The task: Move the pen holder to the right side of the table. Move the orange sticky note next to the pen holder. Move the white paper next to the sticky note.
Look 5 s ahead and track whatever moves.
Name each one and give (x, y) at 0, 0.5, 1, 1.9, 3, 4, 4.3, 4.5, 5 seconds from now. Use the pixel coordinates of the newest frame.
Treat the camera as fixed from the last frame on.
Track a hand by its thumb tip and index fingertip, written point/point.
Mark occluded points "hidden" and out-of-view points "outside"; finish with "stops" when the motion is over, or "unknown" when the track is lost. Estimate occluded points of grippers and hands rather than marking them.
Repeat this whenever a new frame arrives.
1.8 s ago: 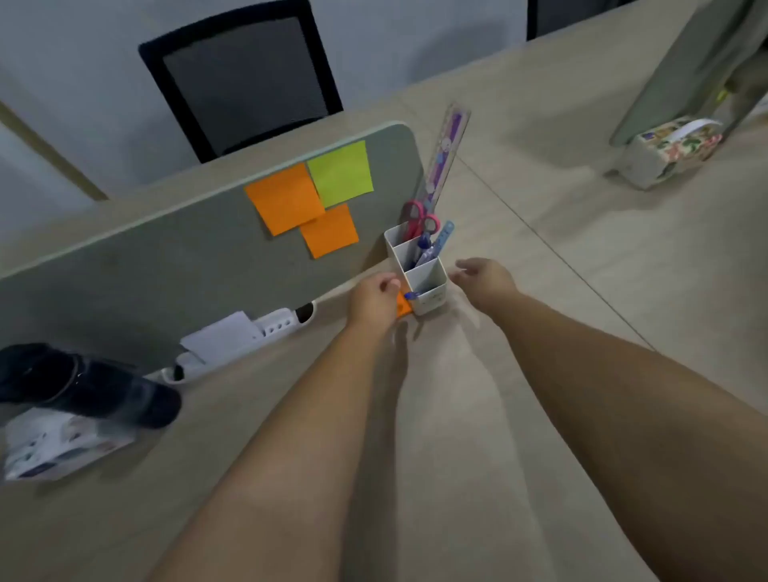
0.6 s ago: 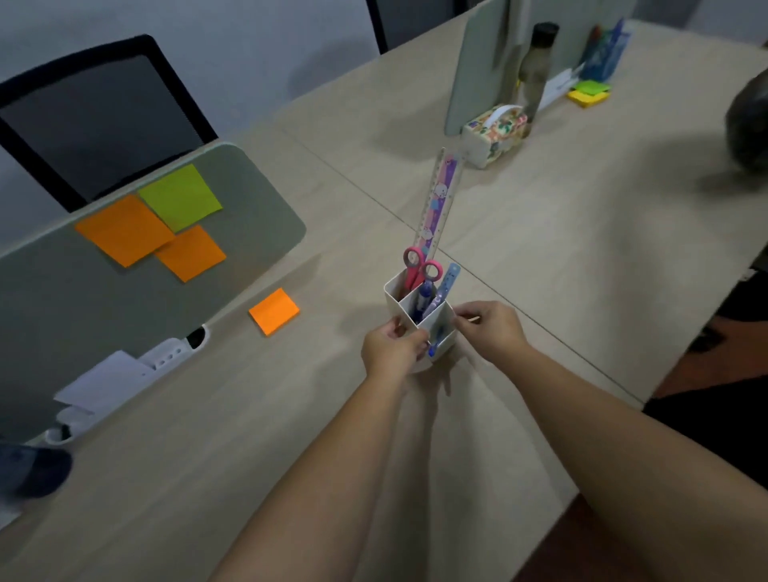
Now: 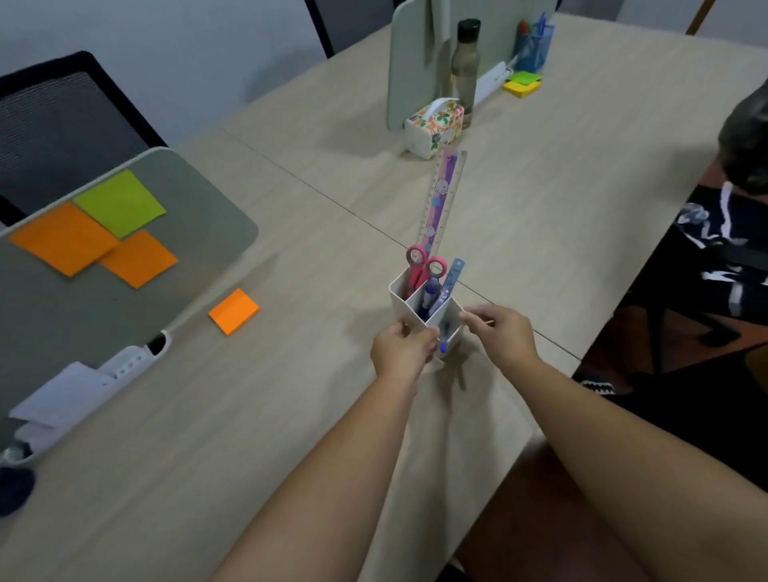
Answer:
orange sticky note pad: (234, 311) (234, 311) (234, 311) (291, 335) (415, 362) (426, 347) stops
left hand: (436, 332)/(429, 327) (322, 361)/(335, 376) (238, 356)/(249, 371) (283, 361)/(280, 351) (410, 394)/(411, 382) (76, 460)/(79, 456) (46, 441)/(46, 436) (33, 425)/(35, 418) (43, 422)/(40, 424)
right hand: (464, 313)/(461, 318) (394, 382)/(393, 392) (309, 337)/(308, 345) (329, 352)/(321, 336) (449, 396)/(442, 382) (159, 392)/(157, 381) (104, 385)/(107, 374) (90, 378)/(99, 380) (87, 381)/(82, 379)

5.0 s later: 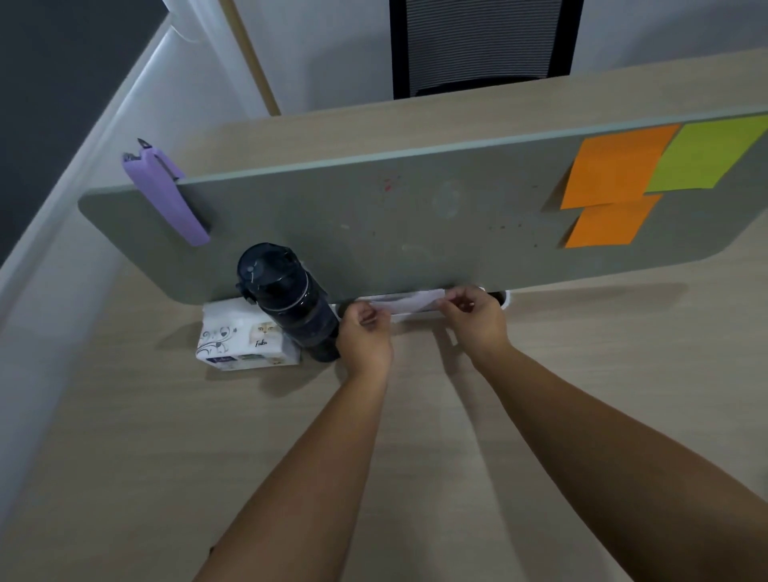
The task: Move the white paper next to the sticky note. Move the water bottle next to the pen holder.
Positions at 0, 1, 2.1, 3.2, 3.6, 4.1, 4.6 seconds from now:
white paper: (408, 301) (766, 544) outside hidden hidden hidden outside
dark blue water bottle: (292, 302) (292, 302) (292, 302) (292, 302) (307, 298) (345, 326) (622, 392)
left hand: (384, 310)/(379, 308) (736, 523)/(717, 510) (760, 518)/(754, 508) (244, 373)/(238, 353) (314, 309)/(271, 259) (353, 339)/(321, 283) (766, 483)/(685, 361)
right hand: (439, 302)/(444, 301) outside outside (321, 369)/(324, 351) (290, 353)/(317, 317) (333, 388)/(366, 343) (625, 485)/(674, 445)

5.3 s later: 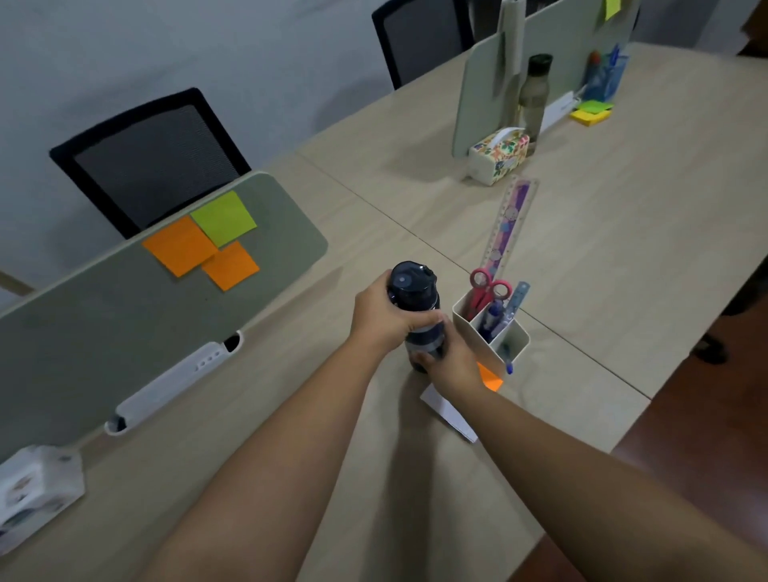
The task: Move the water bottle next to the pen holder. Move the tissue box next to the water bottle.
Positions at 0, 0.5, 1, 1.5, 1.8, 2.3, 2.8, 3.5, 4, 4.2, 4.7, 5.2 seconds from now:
white tissue pack: (36, 492) (36, 492) (36, 492) (36, 492) (36, 492) (38, 487) (192, 431) (376, 389) (386, 379) stops
left hand: (446, 316)/(415, 277) (435, 331)/(402, 289) (205, 428)/(197, 423) outside outside outside (147, 474)/(144, 455) (346, 383)/(344, 369) (358, 373)/(355, 357) (346, 374)/(339, 362) (146, 475)/(146, 463) outside
right hand: (423, 352)/(430, 319) (417, 383)/(437, 349) (274, 458)/(269, 445) (69, 503)/(76, 486) (47, 491)/(54, 501) (27, 505)/(24, 475) (198, 461)/(203, 426) (384, 460)/(397, 415) (405, 450)/(409, 411) (392, 456)/(398, 438) (222, 477)/(227, 459) outside

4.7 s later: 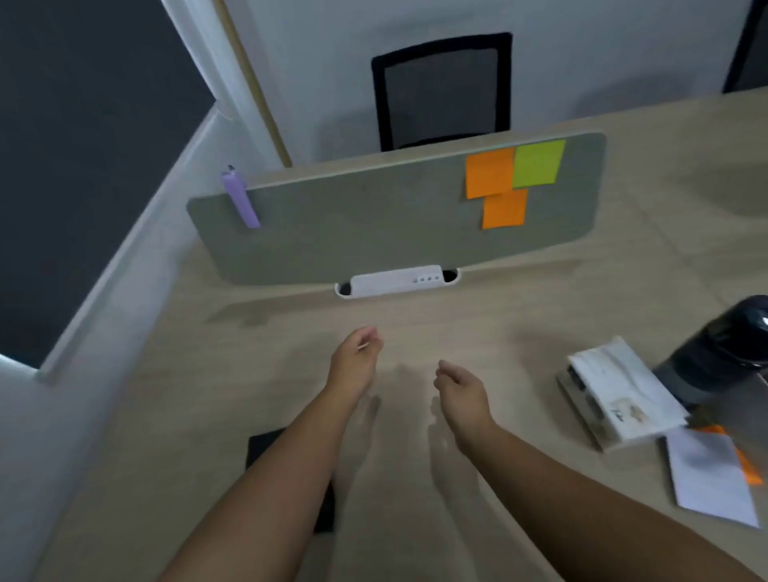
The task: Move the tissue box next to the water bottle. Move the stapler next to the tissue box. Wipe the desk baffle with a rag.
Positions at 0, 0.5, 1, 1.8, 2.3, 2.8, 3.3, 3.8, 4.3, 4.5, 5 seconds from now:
purple stapler: (240, 198) (240, 198) (241, 187) (334, 244) (551, 391) (635, 479) (585, 466) (626, 462) stops
dark grey rag: (286, 478) (286, 478) (286, 478) (286, 478) (286, 478) (286, 478) (286, 478) (286, 478) (286, 478) (291, 480) (290, 437)
left hand: (381, 339)/(378, 330) (231, 251)/(227, 245) (238, 175)/(232, 183) (299, 238)/(299, 235) (536, 369)/(528, 366) (634, 481)/(618, 472) (602, 479)/(591, 475) (518, 460)/(510, 445) (275, 470)/(263, 460) (272, 474)/(236, 468) (276, 408)/(273, 412)
right hand: (435, 377)/(435, 365) (271, 241)/(277, 222) (236, 207)/(246, 186) (339, 263)/(342, 229) (567, 425)/(577, 397) (709, 519)/(686, 477) (658, 504)/(627, 466) (593, 505)/(580, 478) (369, 476)/(368, 451) (316, 474)/(329, 456) (306, 414)/(303, 427)

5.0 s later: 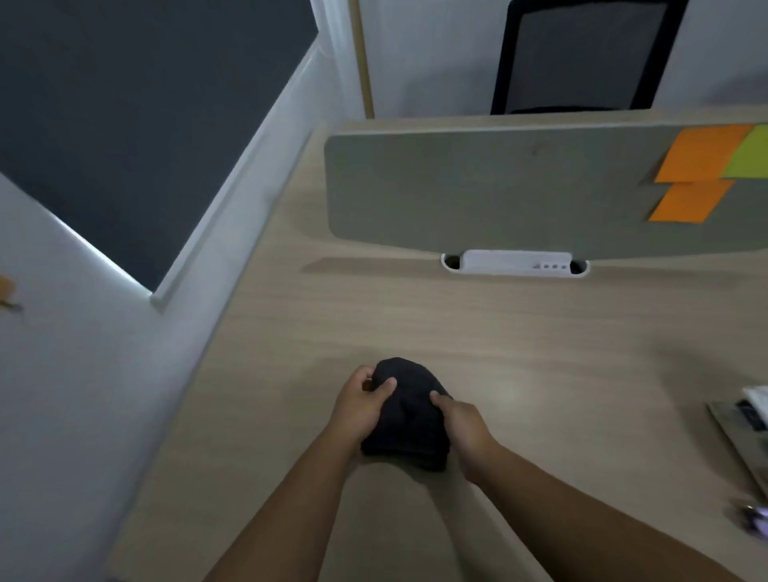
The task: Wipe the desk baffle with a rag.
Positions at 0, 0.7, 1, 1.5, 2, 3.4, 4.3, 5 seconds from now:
dark grey rag: (406, 413) (576, 153) (463, 211) (434, 183) (450, 163) (588, 179) (549, 224) (490, 206)
left hand: (396, 380)/(390, 383) (453, 159)/(445, 138) (429, 156)/(425, 131) (347, 147)/(335, 129) (317, 157)/(331, 152) (537, 150)/(517, 114) (546, 140)/(536, 116) (443, 138)/(428, 125)
right hand: (430, 393)/(421, 405) (532, 155)/(547, 129) (450, 239)/(451, 231) (425, 202)/(428, 198) (435, 179)/(438, 176) (594, 190)/(590, 189) (566, 236)/(561, 232) (505, 219)/(499, 219)

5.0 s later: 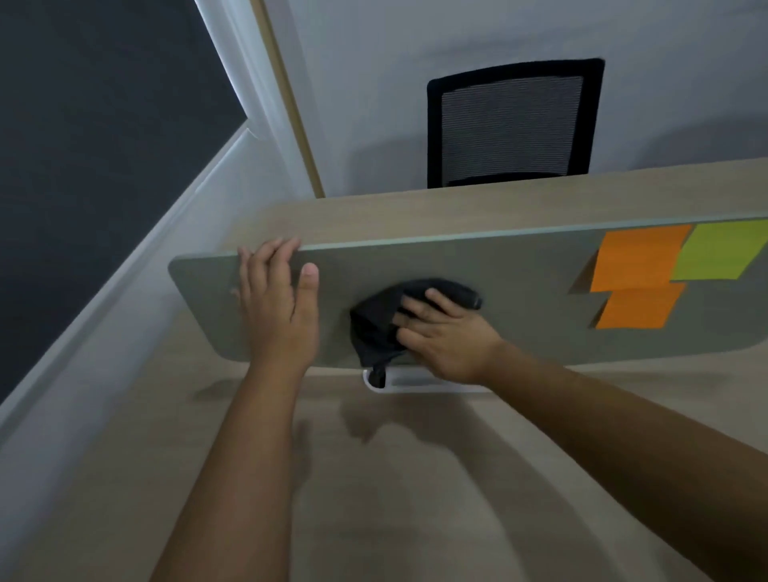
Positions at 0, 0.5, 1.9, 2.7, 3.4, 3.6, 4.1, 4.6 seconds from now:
dark grey rag: (402, 320) (507, 373) (213, 337) (292, 490) (301, 565) outside outside outside
left hand: (303, 264)/(295, 242) (287, 275)/(285, 244) (160, 353)/(177, 338) (300, 502)/(323, 500) outside/(259, 544) outside/(259, 581) outside outside
right hand: (417, 341)/(413, 336) (528, 392)/(523, 379) (242, 358)/(238, 342) (327, 457)/(300, 454) (350, 573)/(365, 542) outside/(370, 565) outside outside

